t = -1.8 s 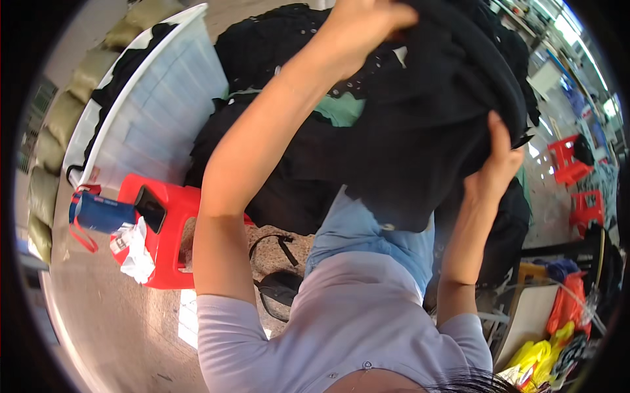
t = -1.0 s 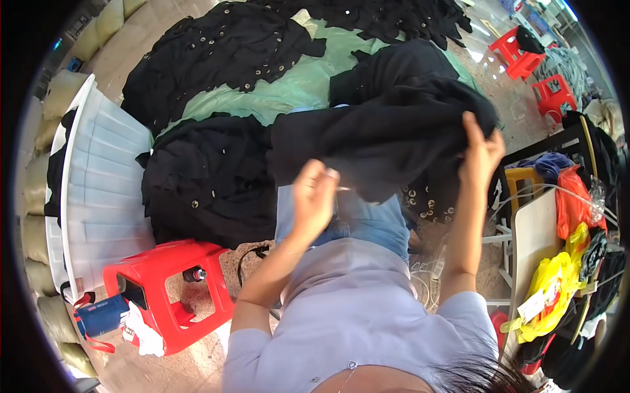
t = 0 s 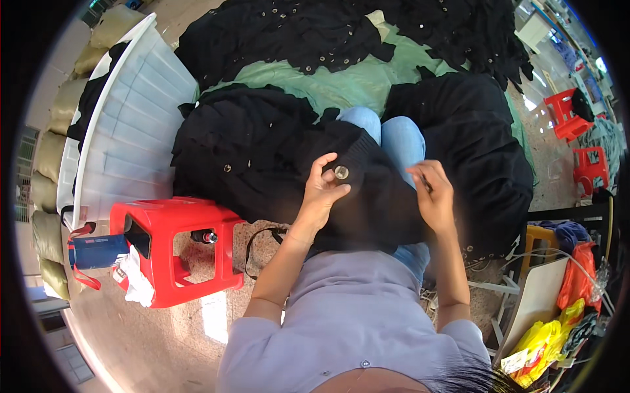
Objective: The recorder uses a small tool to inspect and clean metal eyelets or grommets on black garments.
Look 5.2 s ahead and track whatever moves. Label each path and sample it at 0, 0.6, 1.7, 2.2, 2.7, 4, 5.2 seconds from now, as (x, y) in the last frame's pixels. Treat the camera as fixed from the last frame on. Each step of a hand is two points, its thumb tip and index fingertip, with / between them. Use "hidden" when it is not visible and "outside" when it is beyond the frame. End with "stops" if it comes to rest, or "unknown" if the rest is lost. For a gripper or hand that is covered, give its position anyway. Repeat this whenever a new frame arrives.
black cardigan with metal buttons: (359, 192) (343, 185) (351, 186) (351, 182) (351, 182) (353, 183) (359, 179)
small metal thread snips: hidden hidden (371, 195) (367, 192) (366, 192) (384, 188) (380, 191)
left hand: (349, 190)/(335, 156) (346, 185)/(341, 158) (349, 188)/(351, 178) (353, 191)/(354, 180) (356, 193)/(356, 182) (355, 194)/(356, 183) (354, 193)/(358, 187)
right hand: (417, 176)/(414, 171) (360, 171)/(357, 156) (377, 194)/(375, 186) (368, 198)/(375, 192) (368, 197)/(376, 192) (385, 190)/(388, 185) (383, 197)/(390, 185)

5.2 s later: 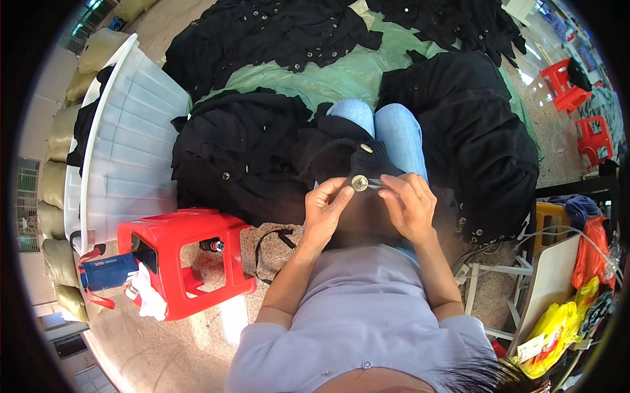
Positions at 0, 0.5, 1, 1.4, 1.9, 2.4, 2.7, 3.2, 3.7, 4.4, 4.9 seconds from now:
left hand: (351, 188)/(355, 181) (354, 191)/(359, 186) (354, 191)/(360, 186) (359, 193)/(360, 178) (353, 193)/(354, 181) (356, 194)/(355, 182) (357, 195)/(356, 184) (356, 194)/(356, 183) (355, 193)/(355, 182) (360, 198)/(359, 187) (355, 195)/(354, 184)
right hand: (381, 190)/(386, 177) (373, 197)/(379, 183) (379, 195)/(376, 180) (373, 190)/(375, 185) (379, 193)/(382, 186) (374, 194)/(379, 187) (374, 193)/(380, 187) (374, 194)/(379, 187) (376, 193)/(383, 188) (375, 190)/(377, 179) (374, 200)/(387, 181)

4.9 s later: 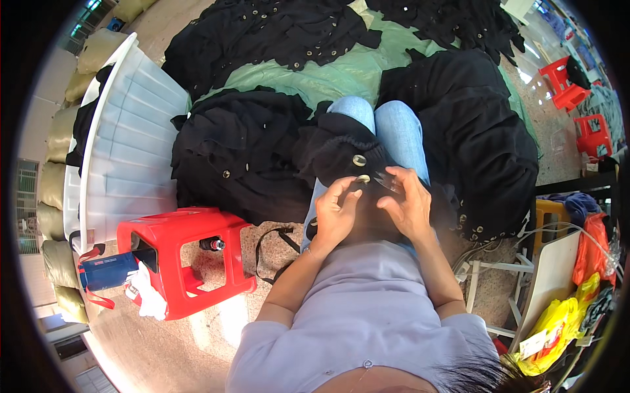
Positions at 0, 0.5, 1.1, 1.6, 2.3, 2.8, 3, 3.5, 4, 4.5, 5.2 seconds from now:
black cardigan with metal buttons: (354, 171) (354, 171) (354, 170) (353, 171) (353, 171) (354, 172) (354, 172) (353, 172) (352, 167) (368, 180) (365, 167)
small metal thread snips: (386, 183) (373, 187) (373, 187) (374, 187) (373, 188) (373, 189) (374, 187) (374, 189) (384, 182) (420, 156) (387, 195)
right hand: (375, 196)/(389, 177) (376, 192)/(381, 187) (377, 191)/(381, 190) (377, 191)/(382, 189) (376, 193)/(384, 188) (376, 193)/(382, 188) (375, 194)/(379, 190) (378, 192)/(384, 188) (378, 185)/(380, 181) (409, 148)/(409, 152) (388, 191)/(384, 179)

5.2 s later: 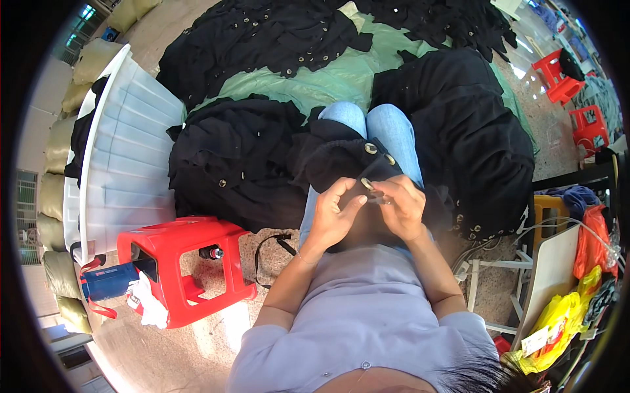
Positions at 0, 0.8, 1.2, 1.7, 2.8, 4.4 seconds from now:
small metal thread snips: (379, 199) (389, 181) (369, 187) (369, 187) (396, 182) (370, 194)
right hand: (381, 195)/(375, 183) (374, 186)/(373, 187) (375, 190)/(380, 189) (372, 189)/(379, 188) (383, 182)/(385, 170) (370, 199)/(377, 187)

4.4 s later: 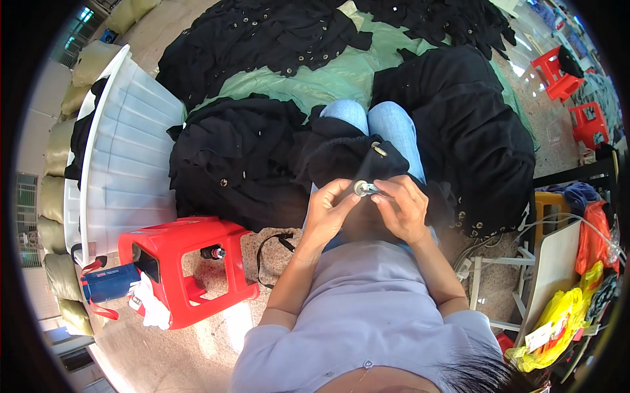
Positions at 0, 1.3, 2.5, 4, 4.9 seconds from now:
small metal thread snips: (373, 192) (376, 190) (389, 188) (370, 188) (370, 189)

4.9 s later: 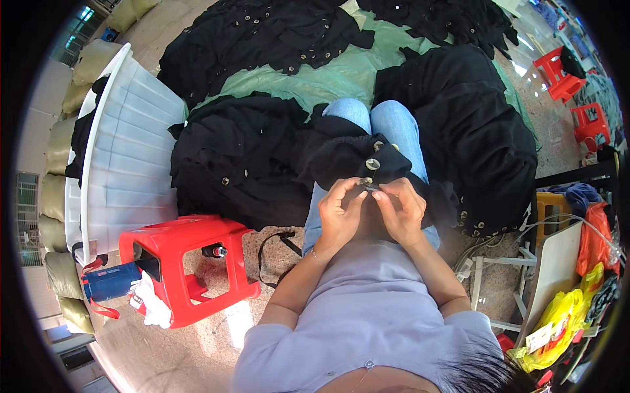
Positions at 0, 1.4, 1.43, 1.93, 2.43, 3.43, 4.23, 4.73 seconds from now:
small metal thread snips: (372, 189) (376, 197) (376, 197) (399, 186) (412, 155) (375, 190) (380, 192) (385, 176)
right hand: (374, 193)/(384, 189) (377, 192)/(377, 181) (378, 193)/(376, 182) (381, 187)/(383, 178) (398, 150)/(399, 152) (374, 195)/(382, 184) (381, 193)/(377, 178) (374, 182)/(373, 181)

